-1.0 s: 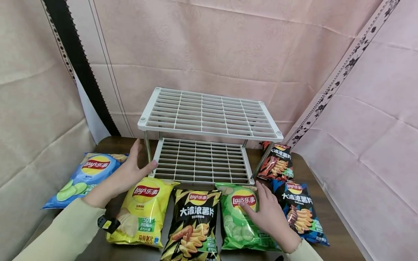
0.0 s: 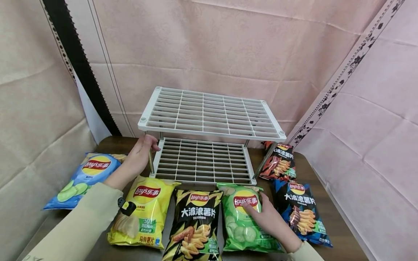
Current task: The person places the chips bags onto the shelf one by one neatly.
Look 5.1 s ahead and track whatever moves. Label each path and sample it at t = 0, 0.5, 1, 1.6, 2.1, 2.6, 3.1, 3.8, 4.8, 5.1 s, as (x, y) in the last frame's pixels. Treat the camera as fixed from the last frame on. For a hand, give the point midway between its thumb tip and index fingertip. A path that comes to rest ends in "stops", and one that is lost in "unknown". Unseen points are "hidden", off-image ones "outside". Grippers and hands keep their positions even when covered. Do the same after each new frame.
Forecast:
green Lay's chips bag: (247, 217) (246, 218) (246, 217) (249, 213) (249, 205) (237, 188) (221, 166) (211, 159) (200, 160) (189, 158)
right hand: (252, 197) (251, 202) (249, 204) (253, 198) (254, 187) (241, 171) (226, 152) (218, 148) (207, 155) (195, 153)

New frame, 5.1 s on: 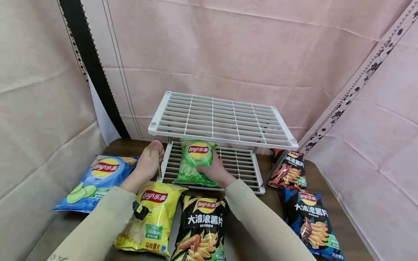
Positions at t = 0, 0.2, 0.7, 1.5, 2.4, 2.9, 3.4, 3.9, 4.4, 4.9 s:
green Lay's chips bag: (197, 162) (191, 161) (186, 160) stops
right hand: (203, 158) (198, 157) (195, 156) (210, 166) (226, 196) (218, 208) (220, 207) (221, 212) (209, 218) (214, 217)

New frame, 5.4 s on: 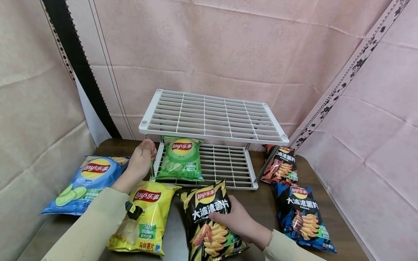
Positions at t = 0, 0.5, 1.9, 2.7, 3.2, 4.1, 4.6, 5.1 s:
black and gold chips bag: (210, 221) (218, 211) (214, 159) (210, 159) stops
right hand: (214, 206) (222, 192) (225, 146) (217, 149) (218, 151) (219, 155) (223, 158) (237, 171)

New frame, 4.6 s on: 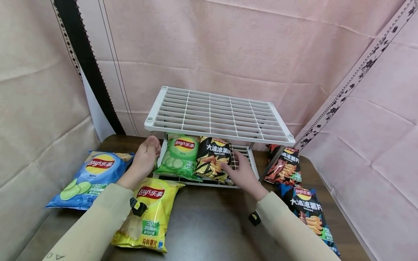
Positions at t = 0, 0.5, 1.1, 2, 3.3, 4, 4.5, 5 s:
black and blue chips bag: (308, 215) (308, 215) (308, 215) (304, 217) (305, 215) (308, 216) (301, 219) (287, 218)
right hand: (227, 157) (241, 170) (277, 185) (308, 205) (307, 208) (313, 210) (306, 212) (291, 207)

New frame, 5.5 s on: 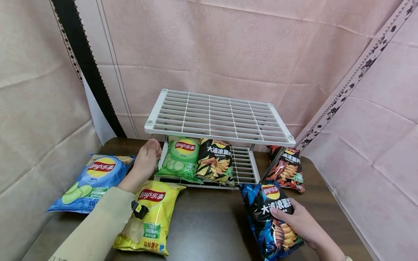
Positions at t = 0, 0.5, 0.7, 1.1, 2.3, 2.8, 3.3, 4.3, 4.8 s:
black and blue chips bag: (273, 218) (258, 211) (254, 205) (246, 182) (241, 155) (240, 156) (240, 158) (238, 163) (238, 163)
right hand: (275, 203) (261, 194) (258, 188) (251, 171) (249, 139) (250, 141) (250, 142) (238, 151) (239, 152)

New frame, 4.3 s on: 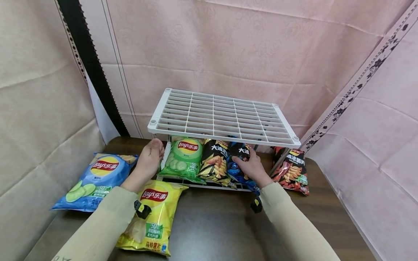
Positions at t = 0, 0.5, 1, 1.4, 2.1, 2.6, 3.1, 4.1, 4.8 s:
right hand: (241, 152) (243, 153) (244, 162) (255, 176) (278, 183) (288, 178) (292, 176) (297, 164) (296, 167)

